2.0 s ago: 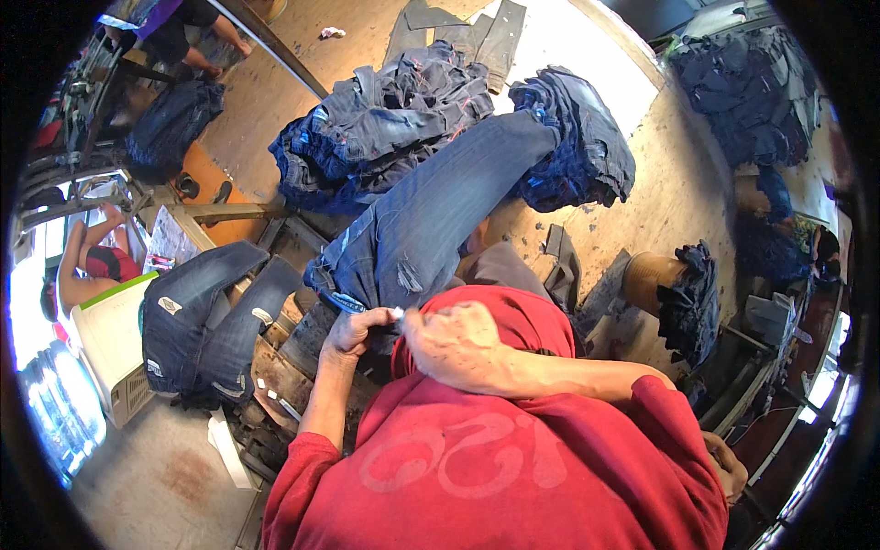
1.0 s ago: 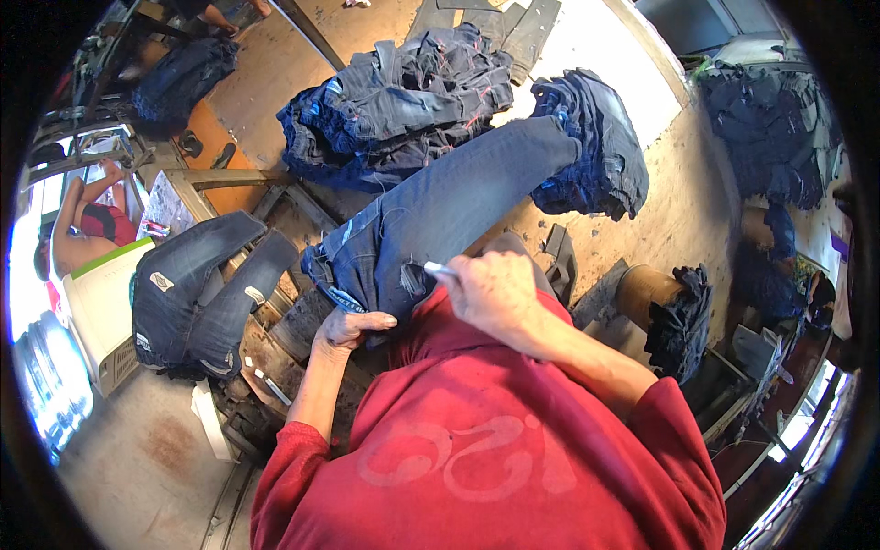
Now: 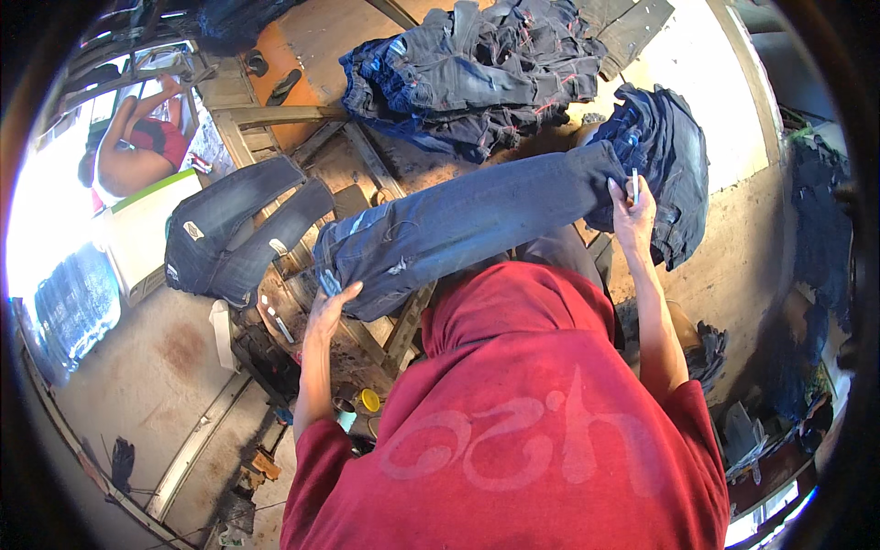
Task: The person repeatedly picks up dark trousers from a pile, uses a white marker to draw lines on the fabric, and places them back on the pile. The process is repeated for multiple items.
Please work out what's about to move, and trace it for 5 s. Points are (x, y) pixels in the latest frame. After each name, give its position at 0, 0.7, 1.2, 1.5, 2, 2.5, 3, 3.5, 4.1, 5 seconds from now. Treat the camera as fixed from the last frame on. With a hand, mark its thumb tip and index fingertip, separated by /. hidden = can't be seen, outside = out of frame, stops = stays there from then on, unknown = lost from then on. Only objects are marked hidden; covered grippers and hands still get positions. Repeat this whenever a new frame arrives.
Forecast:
dark blue jeans with frayed patches: (461, 223) (532, 194) (564, 156) (480, 208) (449, 227) (429, 225) (426, 220) stops
small white marker: (634, 188) (708, 137) (580, 236) (545, 265) (562, 221) (422, 264) (415, 253) (419, 251) (426, 252) (417, 240)
left hand: (361, 290)/(354, 269) (449, 283)/(450, 271) (539, 166)/(541, 135) (411, 239)/(411, 219) (384, 249)/(357, 233) (406, 241)/(381, 221) (398, 227)/(384, 219) (400, 225)/(389, 218) (399, 222)/(389, 218) (401, 215)/(390, 213)
right hand: (612, 181)/(627, 194) (693, 124)/(705, 127) (566, 232)/(583, 220) (539, 271)/(540, 272) (555, 229)/(563, 220) (429, 273)/(417, 257) (418, 259)/(412, 243) (423, 257)/(416, 243) (427, 252)/(421, 241) (418, 241)/(413, 227)

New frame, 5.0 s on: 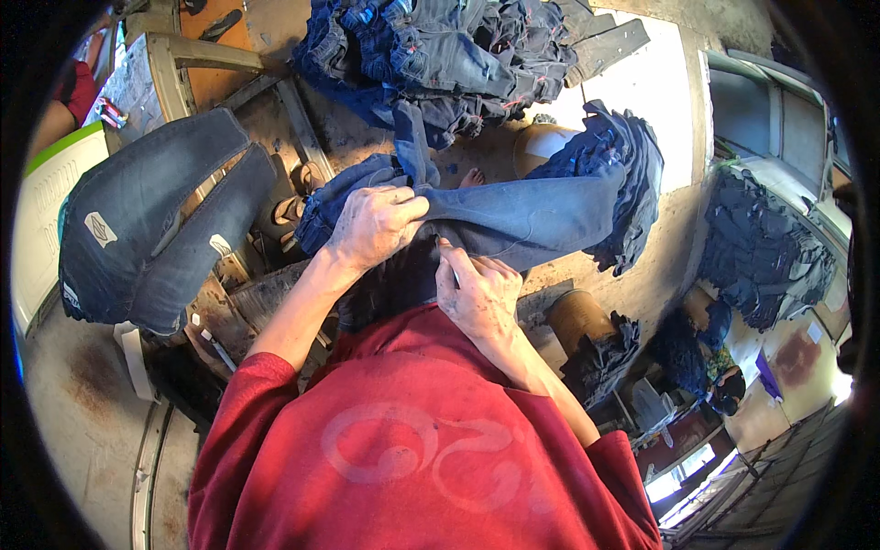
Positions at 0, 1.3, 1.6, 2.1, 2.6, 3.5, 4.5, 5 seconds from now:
small white marker: (447, 254) (462, 272) (477, 292) (497, 297) (487, 245) (496, 259) (500, 264) (512, 277)
left hand: (418, 218)/(409, 215) (425, 214)/(413, 213) (408, 319)/(422, 300) (370, 321)/(386, 300) (523, 178)/(466, 174) (517, 152)/(475, 159) stops
right hand: (446, 255)/(443, 238) (458, 264)/(452, 248) (476, 299)/(472, 289) (486, 295)/(479, 282) (487, 249)/(486, 236) (491, 261)/(493, 240) (497, 263)/(498, 244) (508, 263)/(512, 245)

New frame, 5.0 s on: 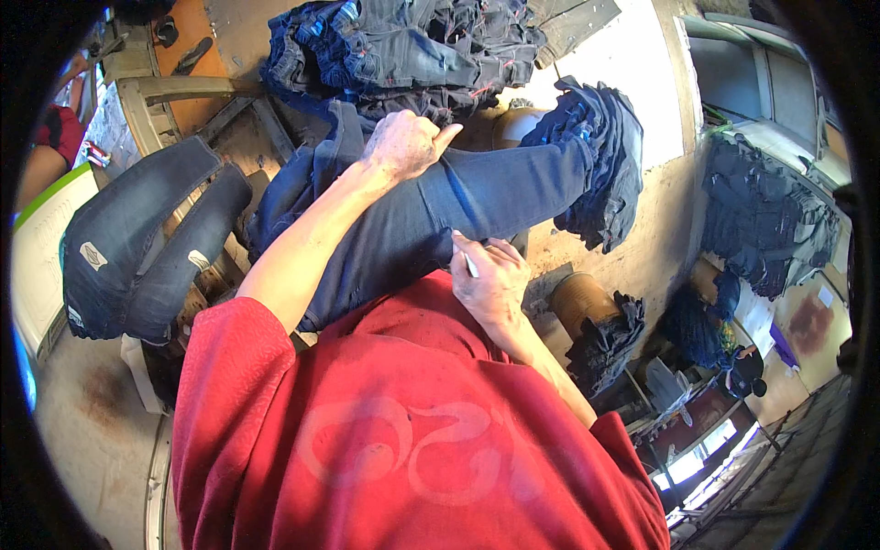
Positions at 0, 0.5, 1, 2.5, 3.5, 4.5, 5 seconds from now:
dark blue jeans with frayed patches: (419, 217) (391, 213) (384, 210) (390, 208) (392, 213) (402, 200) (411, 192)
small white marker: (467, 261) (568, 217) (565, 238) (443, 333) (358, 347) (504, 256) (488, 270)
left hand: (458, 133)/(423, 147) (312, 296)/(272, 304) (318, 326)/(314, 293) (326, 331)/(330, 321) (320, 338)/(331, 310) (365, 255)/(376, 231) (367, 247)/(380, 231)
right hand: (463, 247)/(463, 228) (568, 221)/(562, 208) (562, 239)/(559, 225) (439, 340)/(441, 329) (358, 351)/(374, 346) (501, 261)/(505, 257) (482, 277)/(487, 269)

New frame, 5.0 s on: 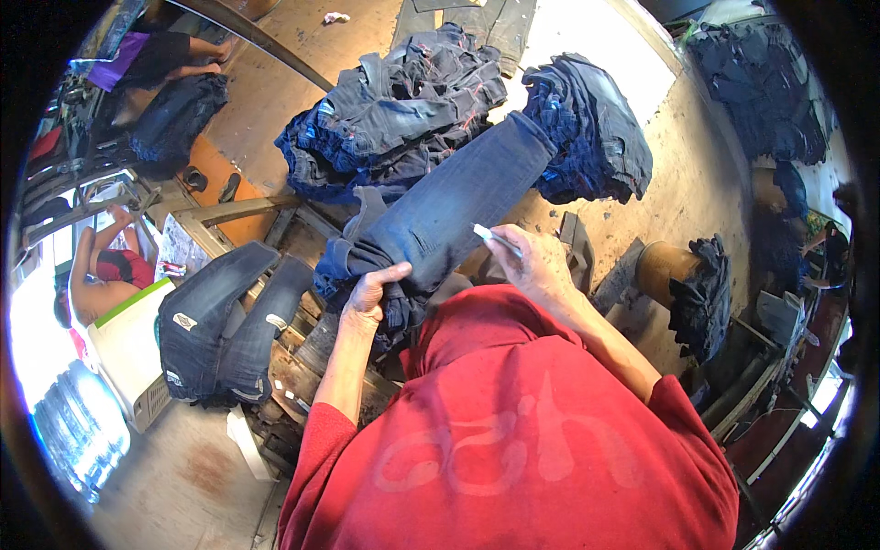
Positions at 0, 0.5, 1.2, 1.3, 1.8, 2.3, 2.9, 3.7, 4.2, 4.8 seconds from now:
dark blue jeans with frayed patches: (433, 220) (449, 222) (441, 224) (438, 230) (404, 268) (537, 115) (467, 53) (389, 120) stops
dark blue jeans with waistband label: (600, 124) (600, 124) (600, 124) (600, 124) (600, 124) (600, 124) (600, 124) (602, 121) (626, 96) (539, 98)
small white marker: (492, 238) (442, 260) (432, 293) (445, 270) (547, 128) (714, 8) hidden hidden (654, 107) (535, 107)
left hand: (398, 266)/(410, 253) (403, 290)/(422, 272) (400, 294)/(412, 255) (396, 298)/(404, 254) (304, 317)/(307, 311) (480, 89)/(471, 71) (441, 21)/(438, 12) (318, 171)/(306, 170) (634, 111)/(630, 109) (506, 65)/(519, 69)
right hand: (489, 245)/(491, 238) (438, 283)/(447, 276) (444, 292)/(453, 287) (459, 279)/(463, 267) (538, 128)/(545, 131) (696, 0)/(699, 7) outside (616, 182)/(622, 156) (630, 106)/(639, 101) (530, 129)/(541, 101)

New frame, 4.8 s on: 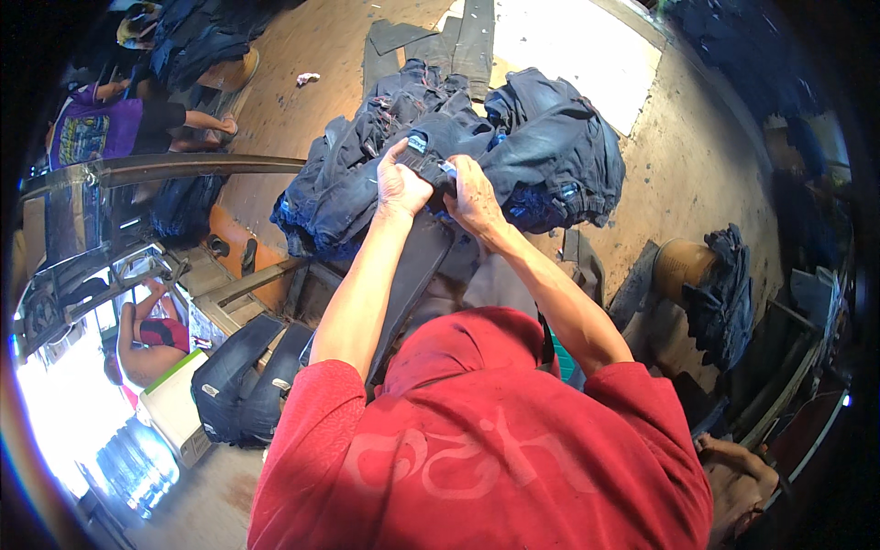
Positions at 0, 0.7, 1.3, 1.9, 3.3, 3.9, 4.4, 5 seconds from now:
dark blue jeans with waistband label: (461, 151) (389, 285) (373, 306) (371, 315) (357, 310) (355, 311) stops
small white marker: (448, 169) (365, 365) (431, 170) (386, 295) (365, 322) (363, 314) (356, 311) (371, 335)
left hand: (407, 137)/(428, 131) (317, 318)/(329, 310) (384, 344)/(357, 314) (353, 295)/(348, 289) (352, 286)/(346, 282) stops
right hand: (451, 193)/(451, 162) (376, 394)/(372, 369) (413, 189)/(430, 173) (383, 295)/(379, 280) (369, 329)/(361, 316) (369, 324)/(362, 314) (362, 320)/(355, 311) (366, 329)/(360, 317)

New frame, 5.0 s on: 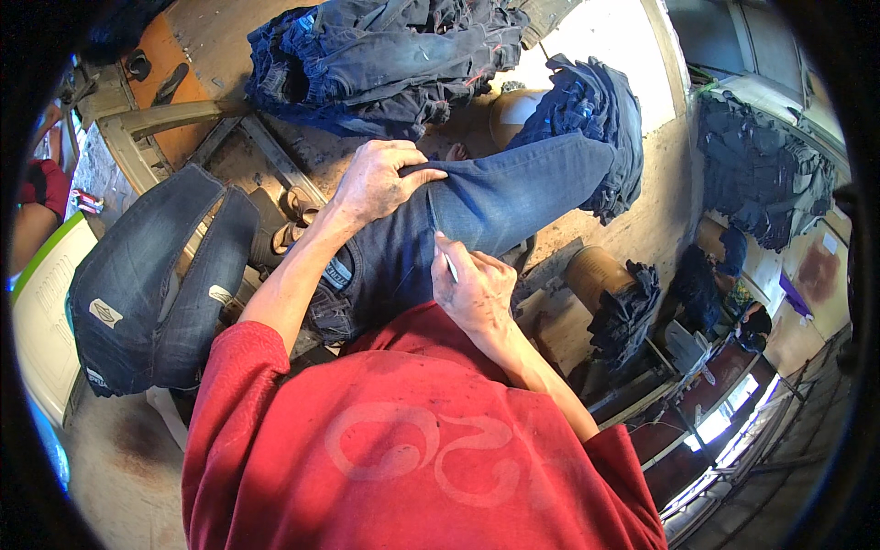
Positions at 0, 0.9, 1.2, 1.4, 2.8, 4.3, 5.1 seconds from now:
dark blue jeans with waistband label: (447, 223) (445, 224) (437, 226) (435, 215) (449, 205) (472, 198) (550, 177)
small white marker: (450, 261) (459, 249) (545, 241) (558, 237) (464, 281) (604, 127) (664, 155)
left hand: (439, 178)/(420, 169) (438, 182)/(416, 168) (336, 281)/(287, 291) (344, 302)/(313, 302) (396, 281)/(412, 254) (360, 300)/(340, 326) (552, 235)/(535, 210)
right hand: (440, 249)/(438, 230) (454, 245)/(459, 226) (540, 245)/(541, 234) (551, 240)/(555, 228) (463, 281)/(480, 278) (593, 122)/(594, 124) (653, 145)/(644, 159)

